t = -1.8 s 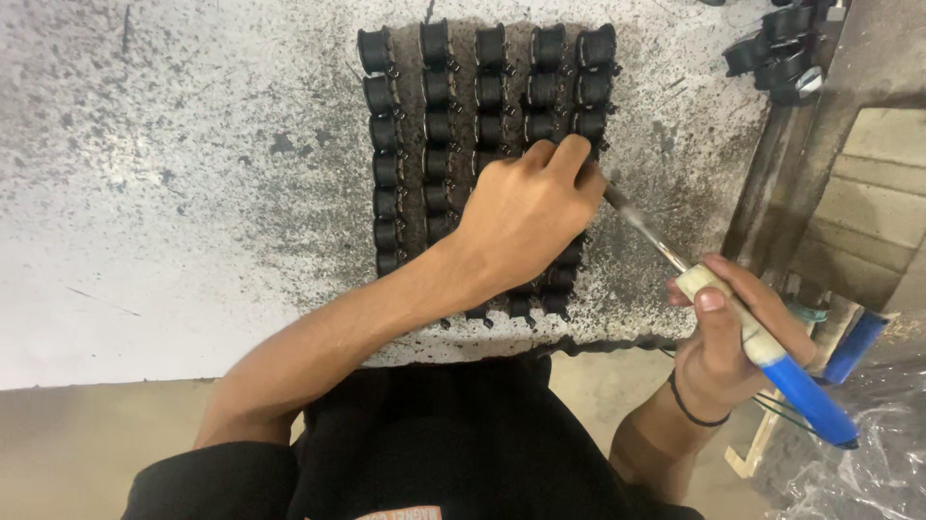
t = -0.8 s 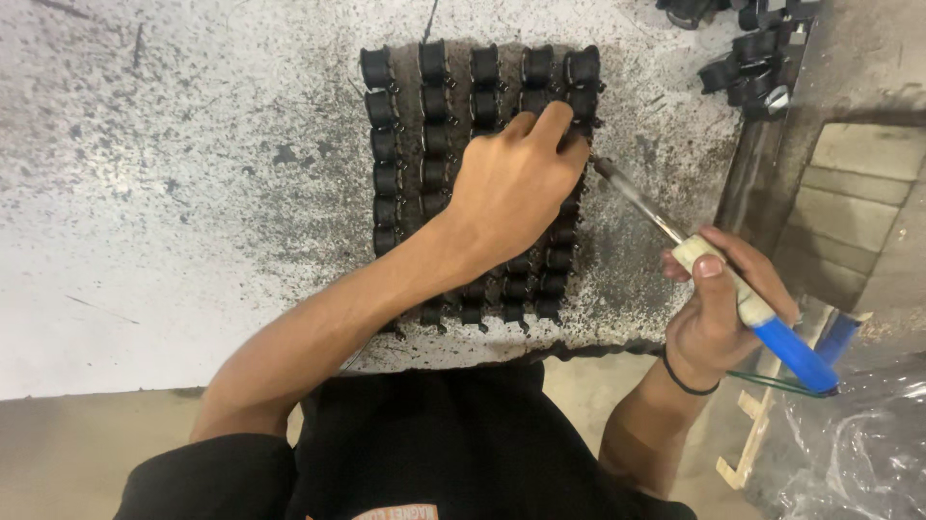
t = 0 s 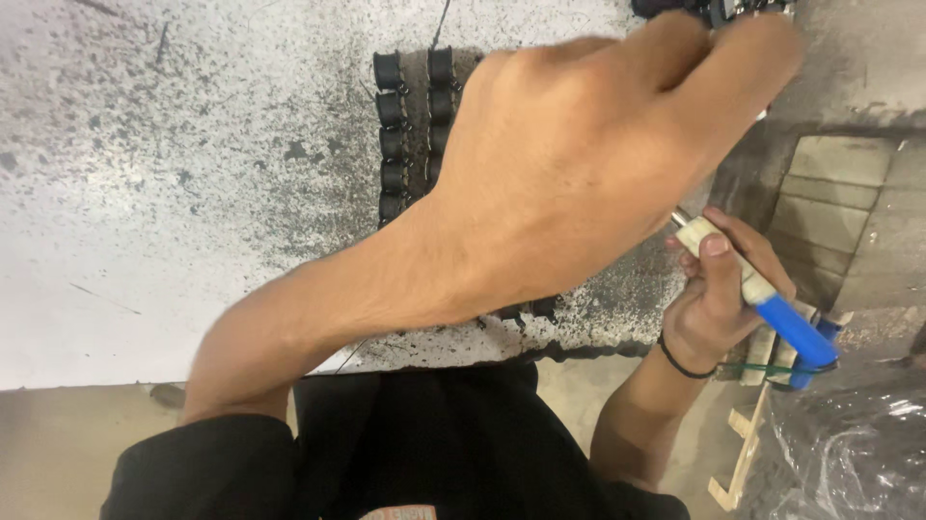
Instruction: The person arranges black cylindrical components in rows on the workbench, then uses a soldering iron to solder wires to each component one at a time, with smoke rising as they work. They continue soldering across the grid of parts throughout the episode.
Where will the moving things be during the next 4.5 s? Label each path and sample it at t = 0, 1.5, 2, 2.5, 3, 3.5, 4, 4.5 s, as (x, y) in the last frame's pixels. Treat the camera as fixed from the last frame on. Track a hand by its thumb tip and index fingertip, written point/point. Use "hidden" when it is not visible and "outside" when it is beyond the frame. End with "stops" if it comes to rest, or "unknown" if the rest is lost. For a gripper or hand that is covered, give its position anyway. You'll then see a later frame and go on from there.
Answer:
soldering iron with blue and cream handle: (722, 257) (741, 200) (743, 197) (739, 187) (735, 186) (730, 180) (702, 214) (703, 194)
left hand: (626, 133)/(655, 101) (556, 96)/(570, 78) (563, 104)/(575, 92) (570, 102)/(581, 88) (576, 97)/(580, 88) (581, 103)/(592, 86) (507, 100)/(523, 74) (543, 110)/(553, 92)
right hand: (719, 237)/(717, 213) (730, 176)/(727, 156) (722, 168)/(731, 145) (717, 161)/(728, 138) (706, 162)/(721, 138) (697, 157)/(715, 133) (697, 189)/(697, 167) (683, 165)/(691, 144)

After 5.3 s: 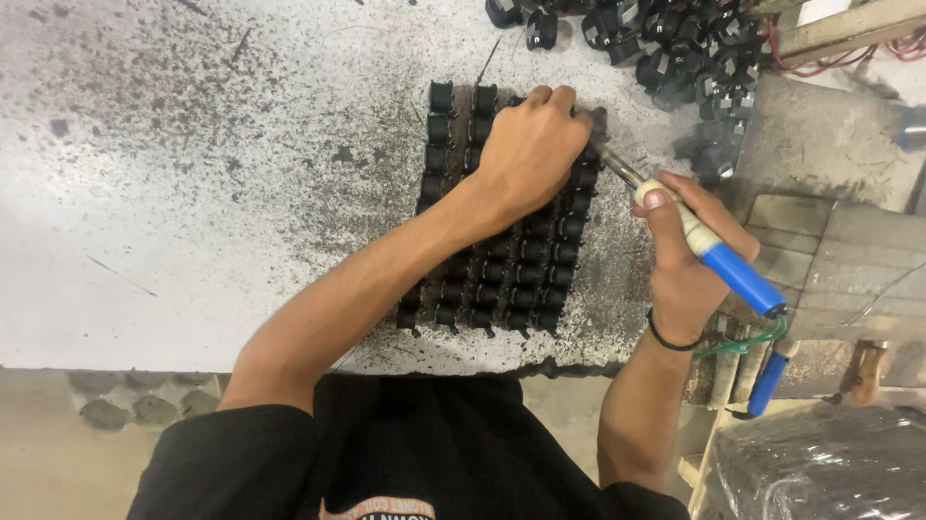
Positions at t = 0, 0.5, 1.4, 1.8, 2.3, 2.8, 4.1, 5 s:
soldering iron with blue and cream handle: (679, 217) (680, 266) (681, 257) (684, 236) (685, 258) (679, 269) (667, 295) (676, 306)
left hand: (556, 137)/(570, 120) (578, 97)/(595, 72) (539, 149)/(552, 138) (548, 144)/(558, 132) (531, 161)/(542, 145) (544, 177)/(552, 164) (528, 202)/(539, 187) (525, 204)/(535, 180)
right hand: (653, 193)/(665, 174) (687, 256)/(680, 230) (677, 245)/(679, 223) (675, 220)/(681, 199) (687, 248)/(687, 225) (672, 255)/(674, 234) (662, 284)/(669, 264) (675, 297)/(673, 272)

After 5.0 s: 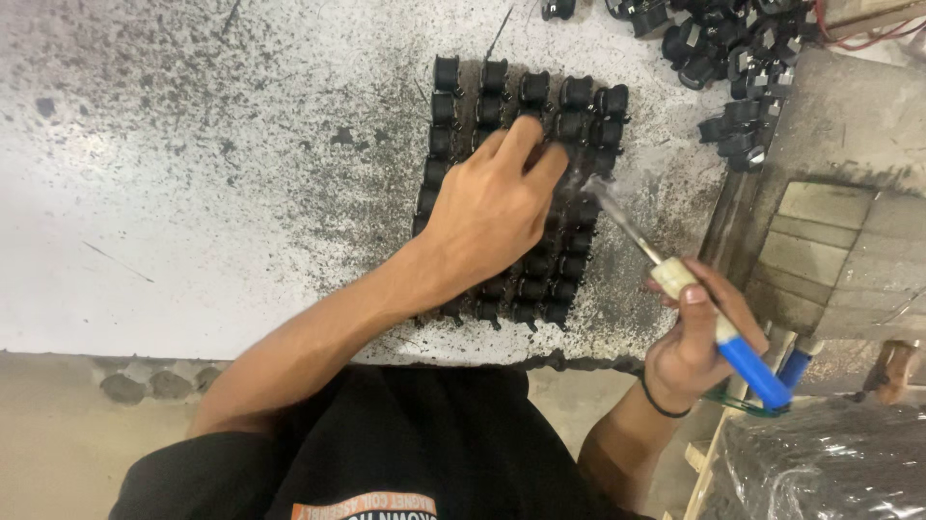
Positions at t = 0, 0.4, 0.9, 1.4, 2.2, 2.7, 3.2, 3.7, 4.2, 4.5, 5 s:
soldering iron with blue and cream handle: (694, 300) (671, 322) (671, 318) (666, 316) (663, 351) (653, 347) (654, 379) (645, 375) (650, 402) (647, 396) (655, 405)
left hand: (536, 189)/(548, 164) (531, 220)/(543, 204) (540, 221)/(550, 206) (539, 224)/(549, 206) (529, 248)/(541, 231) (545, 247)/(553, 229) (518, 274)/(533, 251) (530, 278)/(545, 257) (505, 293)/(525, 270) (522, 295)/(530, 279) (530, 292)/(541, 273)
right hand: (693, 291)/(693, 264) (669, 317)/(674, 294) (661, 303)/(668, 280) (656, 300)/(664, 278) (658, 338)/(668, 316) (645, 334)/(663, 310) (649, 371)/(660, 346) (635, 361)/(650, 339) (648, 395)/(652, 368) (642, 385)/(647, 360) (648, 387)/(666, 361)

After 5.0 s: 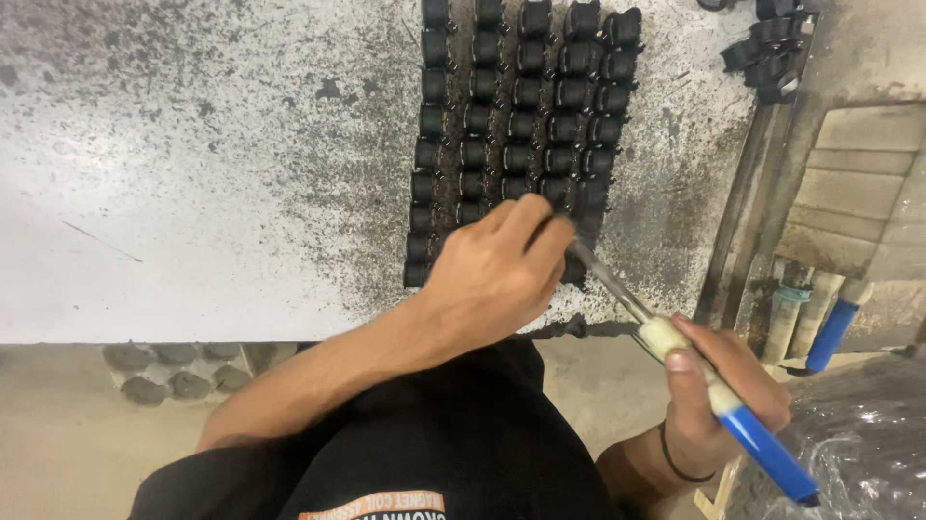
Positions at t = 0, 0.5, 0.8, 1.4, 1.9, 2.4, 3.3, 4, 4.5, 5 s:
soldering iron with blue and cream handle: (689, 365) (672, 391) (673, 393) (690, 391) (660, 418) (650, 417) (628, 417) (659, 401) (642, 387) (628, 380)
left hand: (544, 252)/(555, 229) (520, 287)/(533, 266) (532, 289)/(538, 273) (534, 274)/(547, 250) (512, 305)/(527, 286) (527, 310)/(536, 294) (483, 308)/(500, 286) (469, 283)/(484, 264) (499, 289)/(508, 266) (499, 280)/(516, 254)
right hand: (679, 347)/(697, 318) (670, 382)/(676, 356) (661, 379)/(671, 351) (680, 379)/(684, 349) (652, 407)/(660, 378) (635, 397)/(653, 367) (619, 404)/(630, 370) (651, 387)/(651, 354) (631, 372)/(637, 342) (618, 364)/(634, 334)

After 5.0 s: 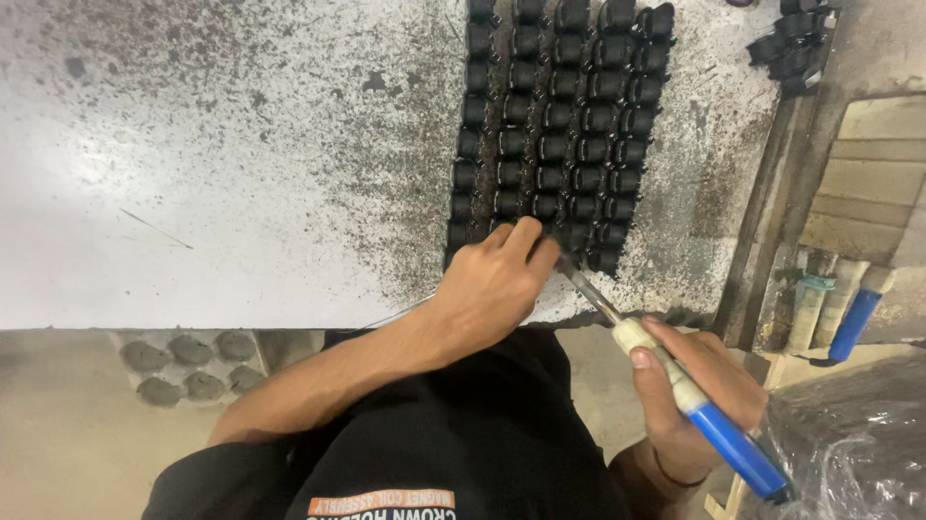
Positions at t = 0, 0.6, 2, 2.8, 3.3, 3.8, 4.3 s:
soldering iron with blue and cream handle: (660, 365) (676, 344) (687, 307) (695, 287) (689, 282) (671, 271) (707, 249)
left hand: (529, 271)/(546, 245) (527, 253)/(540, 230) (536, 215)/(552, 197) (602, 170)/(606, 156) (542, 192)/(550, 176) (552, 189)/(563, 166) (553, 137)/(559, 118)
right hand: (649, 351)/(664, 321) (669, 329)/(675, 307) (676, 291)/(684, 270) (696, 276)/(693, 249) (680, 264)/(688, 244) (660, 256)/(677, 235) (704, 240)/(708, 215)

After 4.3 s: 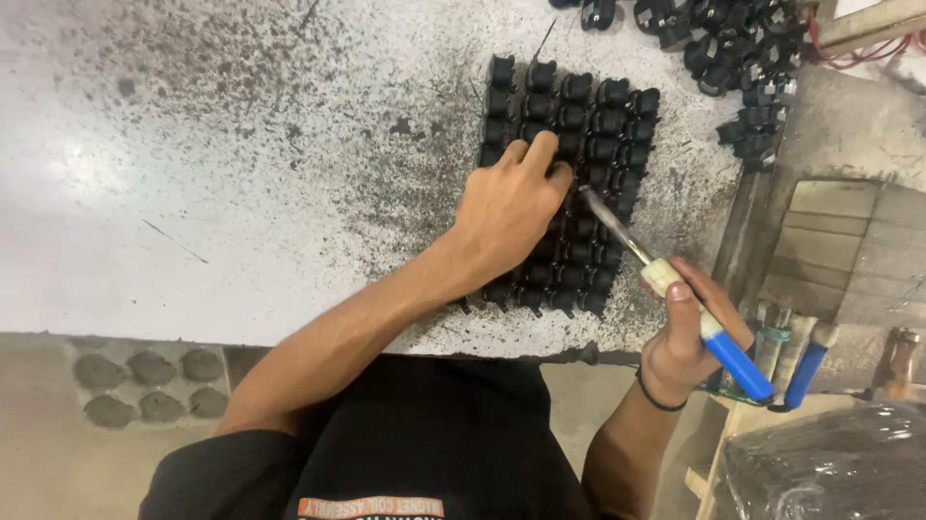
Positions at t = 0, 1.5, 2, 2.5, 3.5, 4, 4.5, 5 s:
soldering iron with blue and cream handle: (681, 298) (694, 255) (688, 243) (709, 240) (694, 205) (716, 199) (709, 190) (705, 178)
left hand: (551, 188)/(557, 172) (556, 168)/(563, 160) (557, 172)/(561, 165) (618, 130)/(623, 107) (567, 136)/(569, 133) (627, 80)/(648, 28) (568, 115)/(574, 108) (573, 118)/(576, 111)
right hand: (679, 289)/(683, 267) (688, 238)/(688, 216) (672, 227)/(682, 204) (706, 223)/(706, 199) (674, 192)/(686, 169) (716, 183)/(710, 163) (704, 175)/(702, 153) (693, 161)/(697, 141)

